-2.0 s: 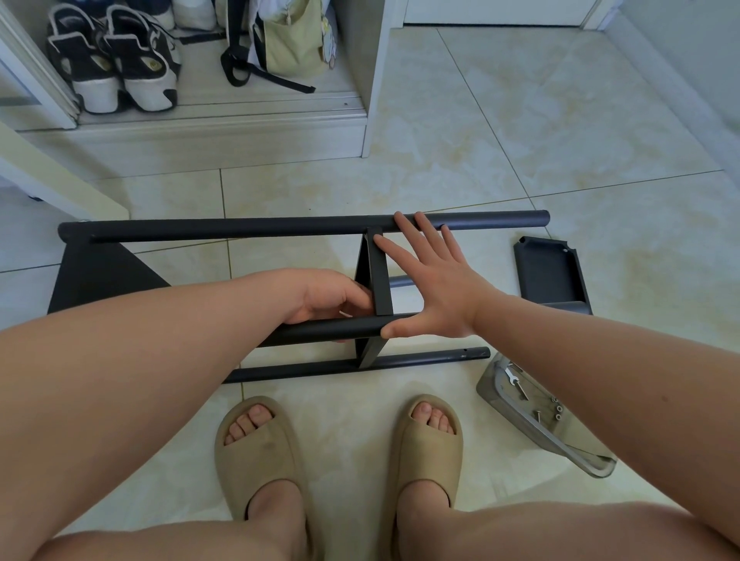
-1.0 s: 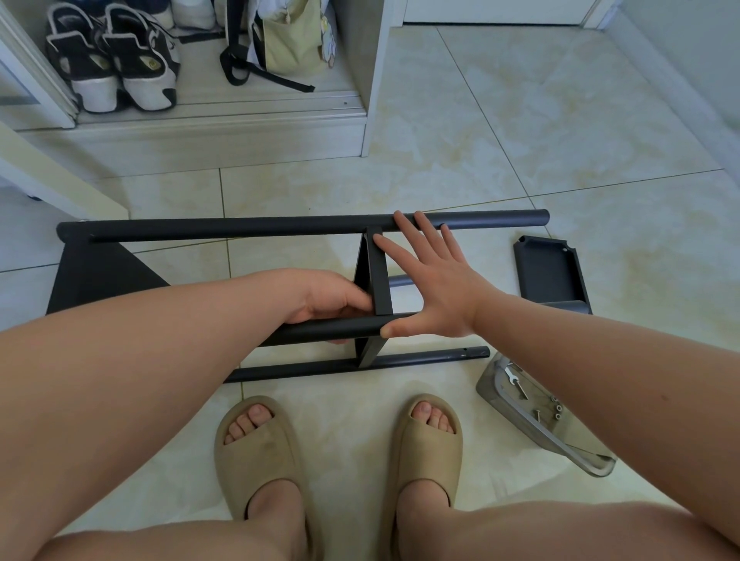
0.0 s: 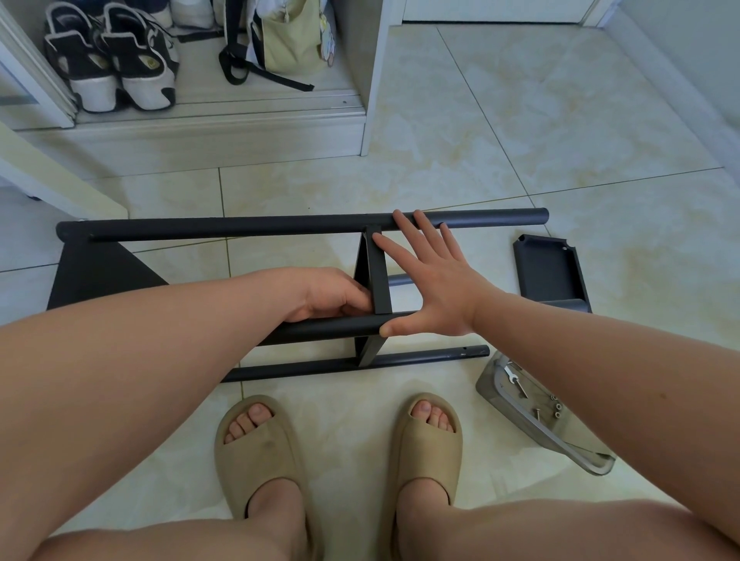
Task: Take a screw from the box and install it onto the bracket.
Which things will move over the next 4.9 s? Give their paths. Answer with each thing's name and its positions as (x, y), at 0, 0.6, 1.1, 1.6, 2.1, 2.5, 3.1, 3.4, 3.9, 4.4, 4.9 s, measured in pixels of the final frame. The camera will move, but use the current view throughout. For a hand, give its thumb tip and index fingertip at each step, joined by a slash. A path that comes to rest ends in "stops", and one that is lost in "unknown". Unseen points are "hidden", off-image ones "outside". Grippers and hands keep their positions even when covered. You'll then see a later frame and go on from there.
black metal shelf rack: (373, 283) (373, 283) (368, 293) (358, 267) (333, 238) (328, 255) (323, 240) stops
left hand: (373, 316)/(379, 320) (369, 314)/(382, 311) (353, 336)/(322, 343) (302, 246)/(310, 234) (281, 157)/(292, 150) (262, 183)/(272, 174) (387, 226)/(380, 187) (486, 336)/(494, 300) (484, 379)/(496, 371) (497, 383)/(496, 376) (465, 343)/(482, 328)
right hand: (378, 326)/(376, 232) (379, 325)/(377, 232) (389, 341)/(393, 275) (420, 240)/(409, 218) (362, 167)/(360, 138) (327, 188)/(333, 159) (440, 236)/(452, 191) (524, 326)/(531, 282) (531, 379)/(531, 380) (528, 383)/(526, 378) (539, 344)/(529, 343)

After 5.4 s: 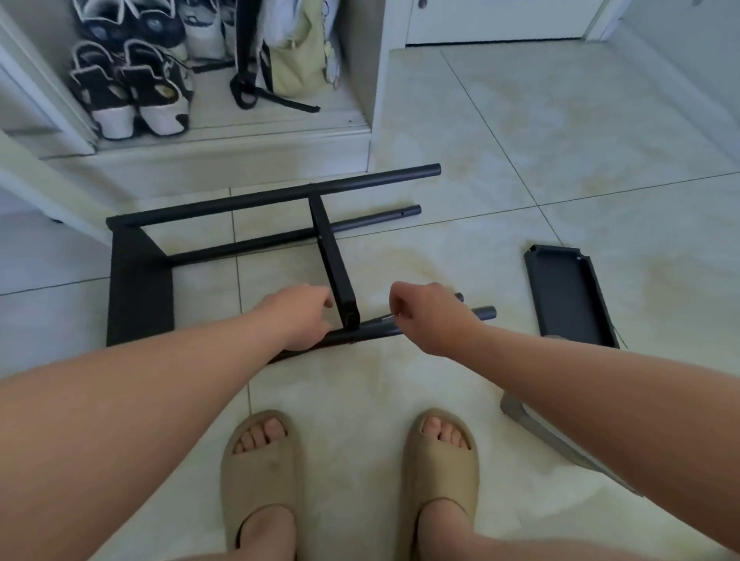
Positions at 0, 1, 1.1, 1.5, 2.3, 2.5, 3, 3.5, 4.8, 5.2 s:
silver screw: (490, 350) (358, 337) (358, 334) (353, 337) (349, 338) (349, 337) (347, 335) (346, 335) (346, 304) (345, 301)
left hand: (329, 323)/(330, 301) (339, 337)/(344, 329) (338, 337)/(343, 329) (338, 336)/(345, 325) (340, 331)/(352, 323) (340, 331)/(352, 323) (340, 332)/(344, 333) (337, 303)/(337, 330) (345, 280)/(339, 299) (343, 280)/(337, 300)
right hand: (400, 312)/(400, 313) (360, 347)/(371, 347) (359, 344)/(372, 344) (352, 348)/(365, 347) (355, 347)/(352, 343) (353, 344)/(353, 342) (348, 337)/(358, 341) (341, 327)/(358, 322) (343, 294)/(359, 293) (343, 292)/(359, 291)

